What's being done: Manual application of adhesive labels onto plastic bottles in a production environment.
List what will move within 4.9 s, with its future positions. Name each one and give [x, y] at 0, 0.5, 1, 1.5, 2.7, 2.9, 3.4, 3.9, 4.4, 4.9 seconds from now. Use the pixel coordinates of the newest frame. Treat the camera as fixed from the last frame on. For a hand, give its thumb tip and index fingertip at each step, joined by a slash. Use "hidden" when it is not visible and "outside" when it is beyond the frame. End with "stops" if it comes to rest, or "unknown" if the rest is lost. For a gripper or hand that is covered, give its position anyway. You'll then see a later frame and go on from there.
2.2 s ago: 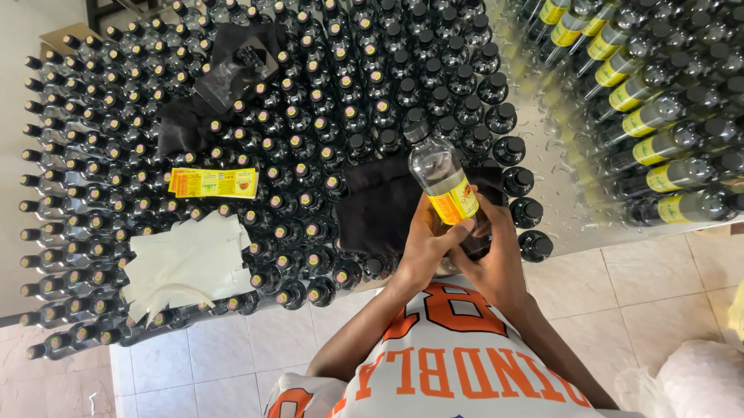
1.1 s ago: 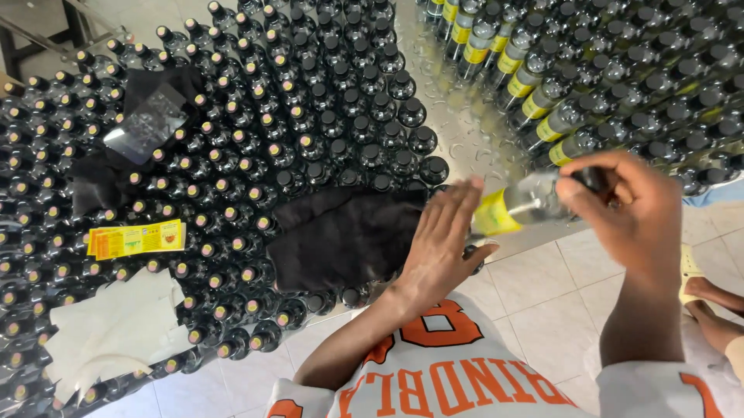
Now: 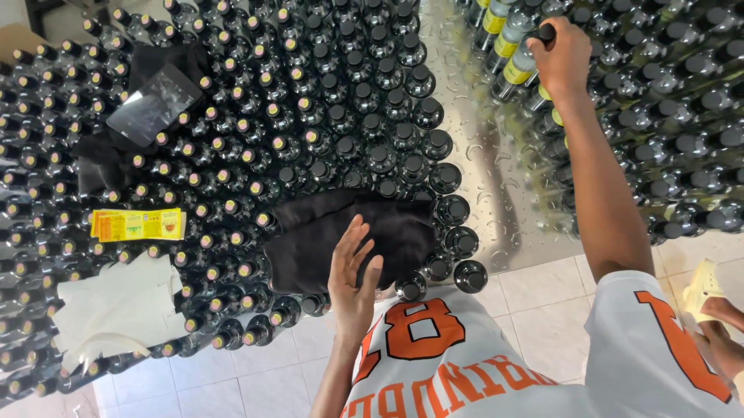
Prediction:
clear bottle with black cap and yellow label: [522, 63] [514, 50] [514, 50] [514, 50] [514, 50] [514, 50] hidden hidden hidden hidden
clear plastic bottle with black cap: hidden hidden hidden hidden outside [444, 10] [352, 229] [336, 236] [343, 234] [347, 234]
left hand: [376, 259]/[362, 227] [300, 214]/[360, 164] [402, 326]/[424, 220] [384, 243]/[401, 209] [243, 297]/[277, 316] [248, 264]/[276, 290] [324, 266]/[329, 238] [318, 264]/[322, 242] stops
right hand: [529, 36]/[540, 26] [379, 316]/[353, 284] [422, 293]/[387, 238] [363, 185]/[342, 111] outside outside [342, 185]/[362, 161] [319, 200]/[335, 176] [331, 206]/[347, 179] [334, 206]/[352, 178]

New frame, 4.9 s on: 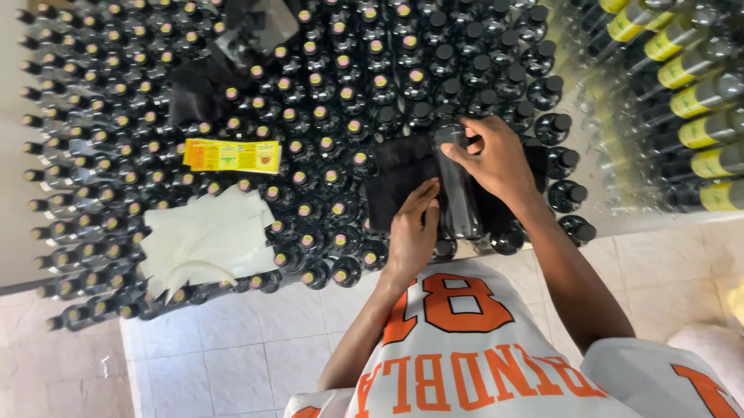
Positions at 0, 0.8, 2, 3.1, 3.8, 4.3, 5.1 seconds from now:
yellow adhesive label: [235, 156] [240, 156] [474, 214] [437, 218] [438, 214] [380, 199] [501, 195]
white label backing paper: hidden hidden hidden [453, 266] [369, 232] [322, 214] [190, 234]
left hand: [435, 202]/[440, 183] [272, 169]/[268, 161] [447, 210]/[448, 199] [418, 214]/[400, 182] [392, 263]/[400, 221] [285, 214]/[303, 201] [181, 244]/[168, 234]
right hand: [449, 148]/[468, 122] [519, 179]/[524, 157] [462, 211]/[462, 194] [494, 228]/[494, 206] [406, 243]/[398, 239] [398, 208]/[390, 200] [541, 211]/[546, 203]

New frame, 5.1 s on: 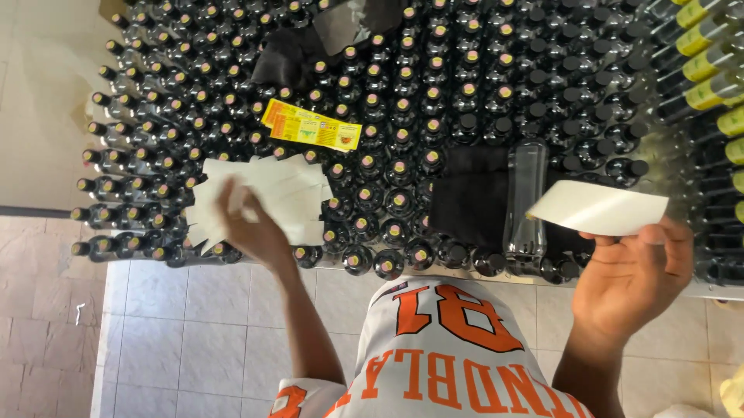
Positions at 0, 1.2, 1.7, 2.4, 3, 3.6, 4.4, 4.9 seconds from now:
yellow adhesive label: [599, 209] [544, 222] [546, 202] [548, 201] [545, 183] [540, 186] stops
left hand: [252, 193]/[241, 180] [511, 215]/[504, 208] [517, 197]/[508, 185] [523, 194]/[513, 194] [521, 176]/[512, 177] [516, 179]/[506, 177] [517, 180]/[507, 178] [518, 180]/[507, 184]
right hand: [642, 232]/[647, 226] [570, 222]/[567, 224] [569, 198]/[562, 185] [565, 198]/[561, 193] [559, 181]/[560, 184] [556, 185]/[557, 188] stops

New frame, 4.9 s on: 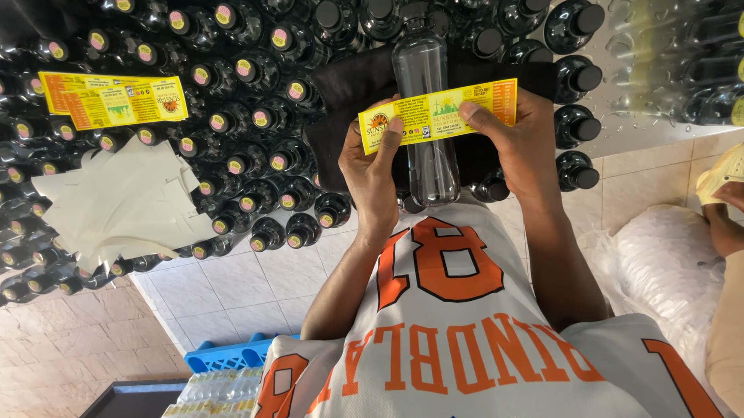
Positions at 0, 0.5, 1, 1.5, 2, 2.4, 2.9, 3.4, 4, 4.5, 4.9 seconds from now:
clear plastic bottle with black cap: [425, 115] [425, 115] [490, 107] [527, 76] [454, 158] [430, 139] [426, 121] [427, 125] [425, 135] [440, 147] [459, 135]
yellow adhesive label: [438, 115] [442, 114] [485, 164] [501, 172] [456, 221] [443, 190] [449, 128] [444, 166] [433, 161] [451, 173] [472, 158]
left hand: [403, 120]/[395, 123] [400, 119]/[395, 130] [437, 170]/[416, 168] [452, 212]/[442, 199] [385, 176]/[435, 154] [365, 135]/[421, 109] [425, 145]/[415, 79] [435, 151]/[412, 87] [429, 152]/[401, 95] [460, 180]/[442, 105] [487, 176]/[453, 108]
right hand: [458, 108]/[466, 107] [465, 110]/[469, 104] [444, 223]/[447, 137] [435, 171]/[454, 138] [423, 181]/[475, 144] [410, 198]/[452, 142] [444, 186]/[439, 114] [433, 211]/[464, 125] [439, 222]/[473, 136] [451, 203]/[500, 146] [466, 197]/[521, 150]

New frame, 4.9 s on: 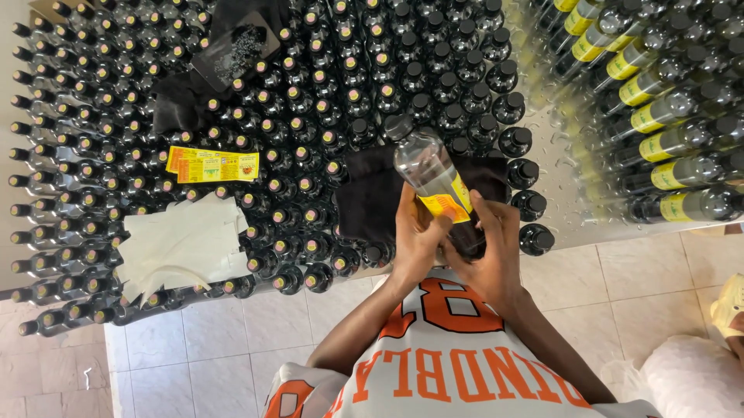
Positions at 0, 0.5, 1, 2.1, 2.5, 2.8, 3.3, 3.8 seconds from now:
clear plastic bottle with black cap: [437, 188] [448, 188] [451, 185] [655, 163] [626, 66] [605, 68] [615, 61] hidden
yellow adhesive label: [445, 201] [457, 197] [461, 192] [623, 169] [613, 75] [599, 75] [606, 69] hidden
left hand: [456, 213]/[433, 173] [474, 214]/[441, 167] [474, 201]/[455, 159] [596, 211]/[588, 139] [459, 208]/[441, 181] [453, 213]/[436, 189] [451, 214]/[437, 190] [438, 213]/[429, 186]
right hand: [445, 236]/[476, 194] [459, 221]/[486, 196] [465, 223]/[489, 198] [694, 128]/[715, 142] [615, 56]/[638, 50] [601, 48]/[623, 38] [603, 127]/[614, 99] [513, 250]/[550, 224]

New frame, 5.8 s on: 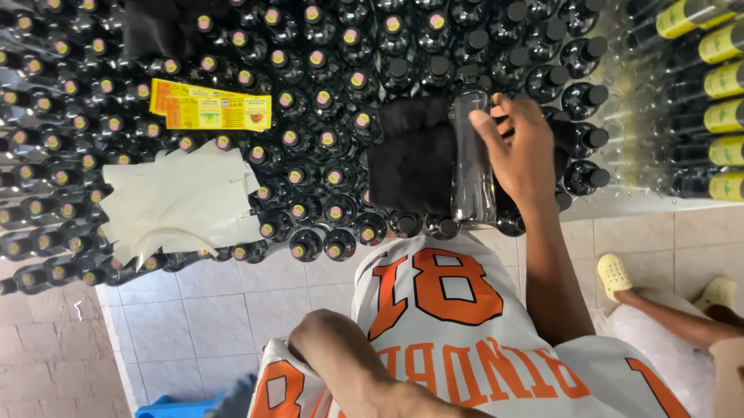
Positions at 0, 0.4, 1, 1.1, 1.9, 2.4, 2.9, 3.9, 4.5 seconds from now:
yellow adhesive label: [217, 110] [217, 110] [214, 115] [222, 119] [528, 194] [525, 167] [524, 224] [421, 201] [514, 202]
white label backing paper: hidden hidden hidden hidden hidden [537, 171] [515, 256] [343, 197] [171, 208]
right hand: [472, 117]/[499, 100] [544, 146]/[553, 128] [560, 158]/[567, 140] [567, 158]/[573, 142] [505, 195]/[519, 171] [600, 190]/[595, 180] [547, 215]/[553, 201] [462, 213]/[455, 207] [562, 212]/[562, 216]

